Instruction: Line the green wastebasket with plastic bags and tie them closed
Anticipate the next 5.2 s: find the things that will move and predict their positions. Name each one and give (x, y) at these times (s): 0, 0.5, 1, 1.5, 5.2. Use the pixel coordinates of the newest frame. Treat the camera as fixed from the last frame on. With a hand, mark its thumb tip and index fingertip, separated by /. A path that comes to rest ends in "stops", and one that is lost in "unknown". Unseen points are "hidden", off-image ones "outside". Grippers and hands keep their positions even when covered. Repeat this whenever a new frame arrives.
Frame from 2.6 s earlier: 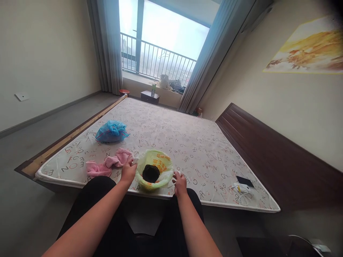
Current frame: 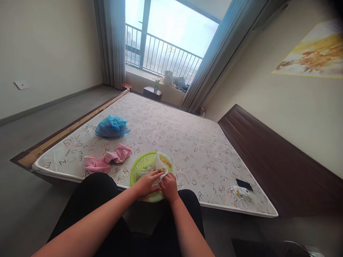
right hand: (162, 180)/(159, 177) (163, 175)/(162, 174) (163, 175)/(164, 170) (169, 175)/(165, 170) (159, 179)/(153, 171)

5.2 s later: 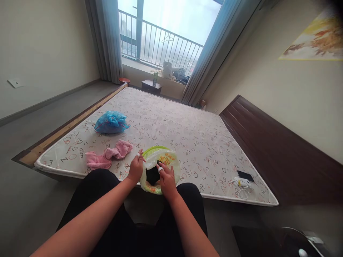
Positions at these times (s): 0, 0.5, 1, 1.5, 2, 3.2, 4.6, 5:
white plastic bag with orange print: (159, 170) (154, 169) (159, 177) (163, 173) (163, 176) (165, 178) (163, 182) (164, 179)
left hand: (143, 156)/(146, 158) (127, 151)/(130, 148) (146, 156)/(147, 168) (163, 178)/(158, 181) (164, 177)/(167, 178) (166, 180)/(166, 180) (168, 176)/(167, 179) (166, 168)/(163, 168)
right hand: (160, 174)/(153, 166) (184, 164)/(183, 159) (174, 167)/(170, 167) (162, 174)/(159, 175) (171, 168)/(171, 169) (165, 170)/(159, 168) (168, 174)/(162, 168) (172, 167)/(170, 166)

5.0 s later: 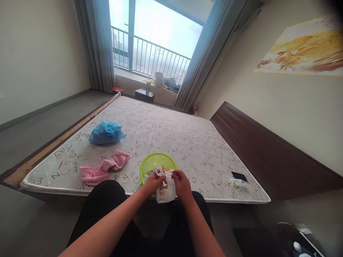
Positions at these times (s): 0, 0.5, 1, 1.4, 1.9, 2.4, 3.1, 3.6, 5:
white plastic bag with orange print: (166, 187) (167, 183) (166, 184) (166, 184) (162, 187) (163, 190) (167, 177) (164, 174) hidden
left hand: (167, 176)/(165, 176) (164, 172)/(162, 173) (165, 175)/(163, 174) (166, 178)/(164, 176) (161, 186)/(163, 187) (165, 185)/(166, 188) (160, 178)/(164, 178) (154, 173)/(155, 175) (147, 165)/(146, 159)
right hand: (173, 174)/(171, 173) (163, 182)/(160, 181) (161, 182)/(161, 184) (166, 182)/(165, 181) (169, 176)/(165, 174) (164, 181)/(162, 182) (183, 170)/(188, 172) (194, 171)/(198, 175) unknown

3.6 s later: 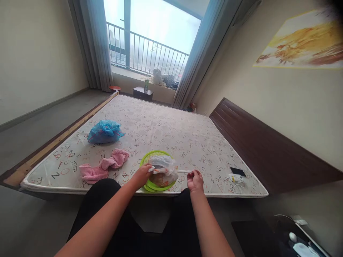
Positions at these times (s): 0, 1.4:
green plastic wastebasket: (158, 172) (147, 171)
left hand: (153, 171)/(154, 173) (146, 163)/(144, 157)

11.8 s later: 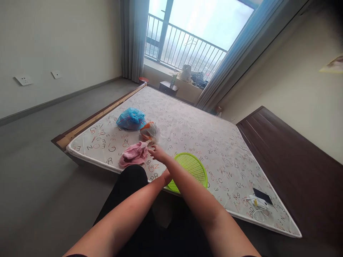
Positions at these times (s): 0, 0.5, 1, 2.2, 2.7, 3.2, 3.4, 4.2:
green plastic wastebasket: hidden (187, 172) (203, 168) stops
blue plastic bag: (131, 119) (131, 119) (139, 118) hidden (174, 152) (172, 150) stops
right hand: (147, 150)/(149, 148) (179, 168)/(178, 164) (162, 169)/(157, 174) (196, 167)/(191, 165) (195, 167)/(191, 168) (173, 168)/(173, 164) (171, 172)/(171, 165) (167, 166)/(166, 160)

